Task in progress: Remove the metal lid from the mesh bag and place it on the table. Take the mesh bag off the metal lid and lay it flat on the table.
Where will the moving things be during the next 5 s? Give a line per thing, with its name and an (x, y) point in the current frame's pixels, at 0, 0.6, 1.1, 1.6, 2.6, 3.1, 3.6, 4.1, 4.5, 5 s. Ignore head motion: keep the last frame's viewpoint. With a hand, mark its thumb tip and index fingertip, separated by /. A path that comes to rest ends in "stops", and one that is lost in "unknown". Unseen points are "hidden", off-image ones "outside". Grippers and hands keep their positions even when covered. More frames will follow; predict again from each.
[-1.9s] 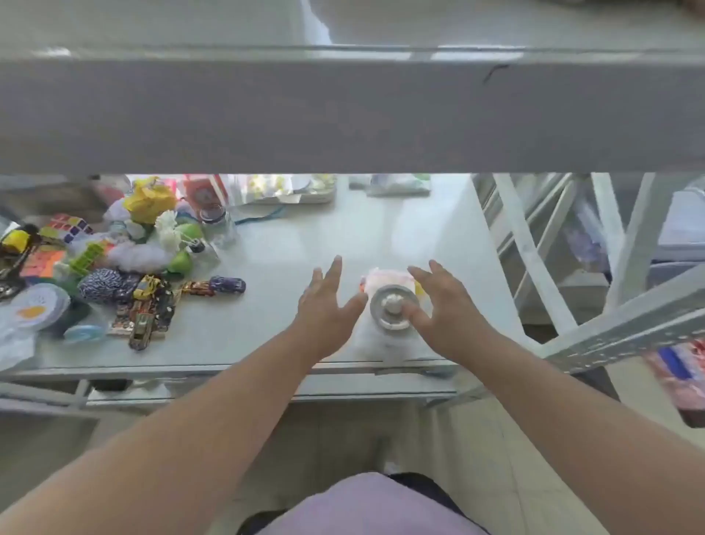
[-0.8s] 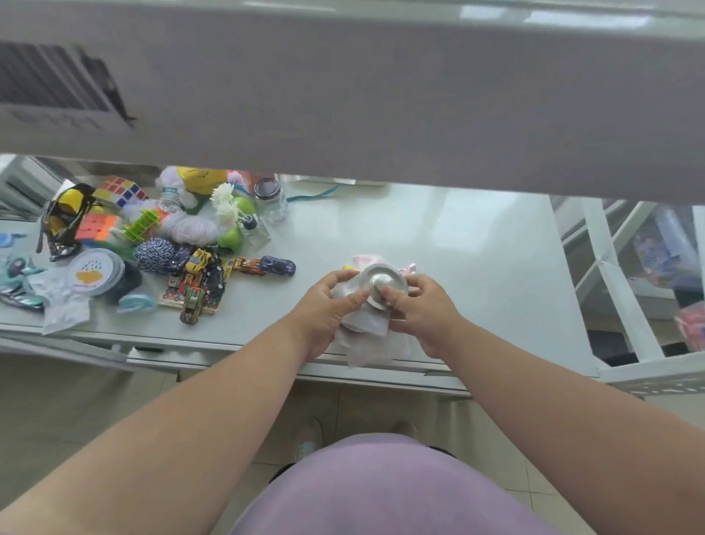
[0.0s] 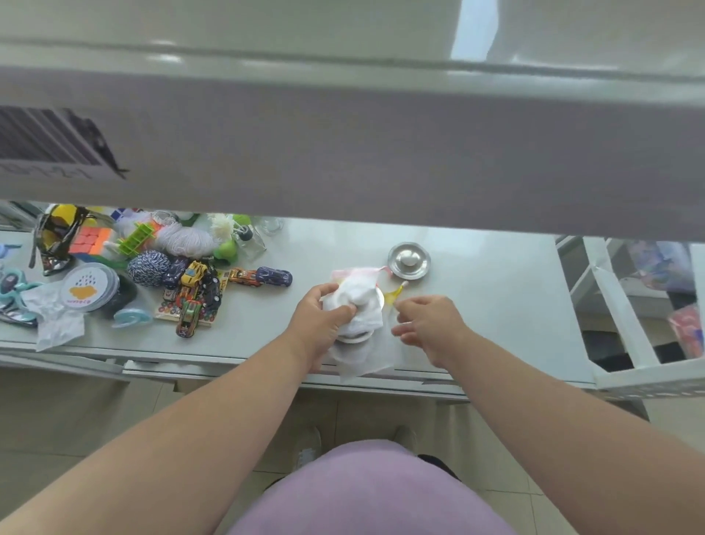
round metal lid with knob: (376, 299) (375, 304) (410, 295) stops
round metal lid with knob: (352, 333) (339, 345) (318, 329) (311, 327) (355, 329) (409, 341) stops
white mesh bag with pink trim: (357, 298) (350, 309) (325, 296) (312, 296) (337, 313) (326, 316) (329, 312) (400, 293) (440, 290) (474, 271)
white mesh bag with yellow trim: (383, 325) (375, 344) (355, 317) (342, 316) (325, 291) (351, 319) (364, 298) (336, 321) (350, 317) (370, 276)
white mesh bag with orange trim: hidden hidden hidden hidden hidden hidden hidden (320, 303) (342, 298) (368, 255)
left hand: (355, 307)/(343, 286) (344, 321)/(338, 300) (315, 307)/(311, 290) (302, 306)/(301, 290) (325, 322)/(327, 305) (310, 319)/(313, 303) (334, 330)/(319, 297) (325, 331)/(306, 284) (337, 323)/(330, 299) (358, 283)/(349, 254)
right hand: (396, 303)/(397, 310) (387, 314)/(390, 318) (426, 309)/(430, 315) (419, 313)/(417, 326) (374, 334)/(378, 343) (424, 350)/(429, 351) (340, 318)/(334, 320) (423, 297)/(415, 293) (461, 288)/(456, 280) (493, 285)/(491, 258)

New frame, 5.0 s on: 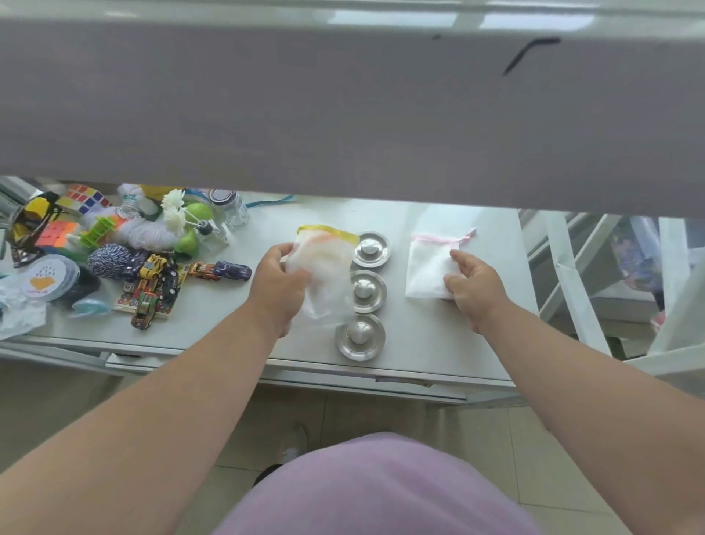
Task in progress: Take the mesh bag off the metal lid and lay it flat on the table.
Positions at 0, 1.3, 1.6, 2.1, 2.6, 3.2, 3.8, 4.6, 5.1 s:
white mesh bag with pink trim: (433, 267) (425, 249) stops
white mesh bag with yellow trim: (323, 270) (476, 271) (490, 270) (488, 255) stops
white mesh bag with orange trim: (316, 248) (383, 294) (379, 299) (398, 313) (416, 336) (424, 325) stops
white mesh bag with yellow trim: hidden (365, 329) (360, 337) (374, 338) (357, 324) (394, 323) (484, 353) (485, 336) (485, 336)
left hand: (306, 277)/(299, 247) (364, 292)/(375, 270) (355, 298)/(365, 276) (400, 295)/(396, 267) (355, 295)/(356, 271) (406, 302)/(408, 268) (415, 312)/(422, 282) (438, 315)/(435, 249) (439, 323)/(437, 259)
right hand: (449, 281)/(451, 254) (507, 262)/(495, 255) (520, 264)/(511, 262) (408, 299)/(403, 309) (422, 327)/(433, 325) (436, 305)/(425, 310) (493, 333)/(503, 316) (450, 311)/(469, 258) (456, 308)/(469, 262)

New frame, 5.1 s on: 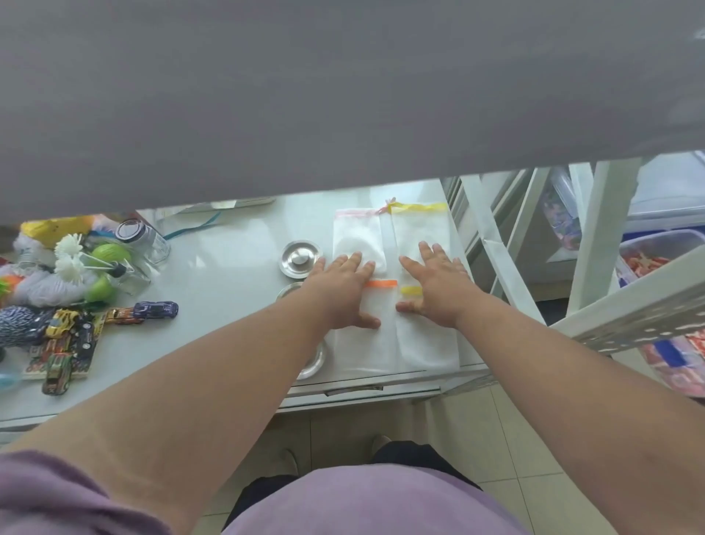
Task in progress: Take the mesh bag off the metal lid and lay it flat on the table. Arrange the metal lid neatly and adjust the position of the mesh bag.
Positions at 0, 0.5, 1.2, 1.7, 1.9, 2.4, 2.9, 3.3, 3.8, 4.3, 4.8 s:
round metal lid with knob: (300, 259) (300, 259) (300, 259) (287, 248) stops
round metal lid with knob: (310, 357) (310, 357) (310, 357) (310, 357) (310, 357) (310, 357) (310, 357) (310, 357) (287, 356) (279, 356) (281, 360)
white mesh bag with yellow trim: (427, 329) (435, 326) (252, 344) stops
left hand: (381, 321)/(371, 257) (348, 326)/(338, 262) (280, 316)/(271, 271) (287, 313)/(286, 295) (284, 312)/(286, 286) (275, 317)/(279, 308) (268, 309)/(274, 299) (267, 312)/(272, 293) (274, 359)/(264, 355) (270, 358)/(260, 353) (318, 284)/(319, 273)
right hand: (396, 303)/(403, 254) (447, 290)/(444, 282) (304, 282)/(310, 264) (285, 257)/(288, 248) (298, 269)/(299, 252) (297, 313)/(300, 298) (291, 301)/(295, 292) (293, 303)/(295, 284) (291, 344)/(297, 333) (290, 342)/(295, 330) (375, 275)/(379, 264)

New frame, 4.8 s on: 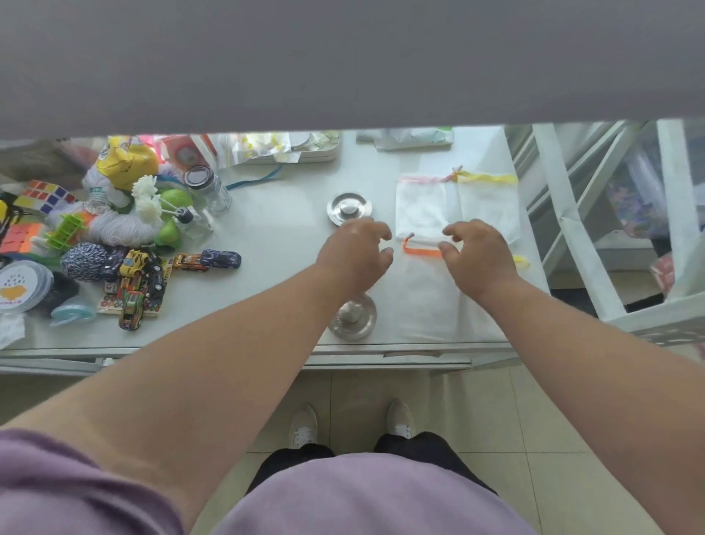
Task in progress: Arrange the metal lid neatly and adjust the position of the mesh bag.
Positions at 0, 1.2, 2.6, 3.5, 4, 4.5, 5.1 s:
left hand: (389, 247)/(388, 237) (423, 243)/(416, 231) (420, 293)/(419, 252) (424, 327)/(412, 276) (496, 327)/(489, 283) (502, 319)/(491, 273) (497, 317)/(489, 278)
right hand: (444, 244)/(447, 234) (468, 229)/(463, 219) (477, 284)/(476, 268) (439, 302)/(437, 271) (508, 314)/(514, 283) (513, 302)/(515, 269) (514, 303)/(515, 272)

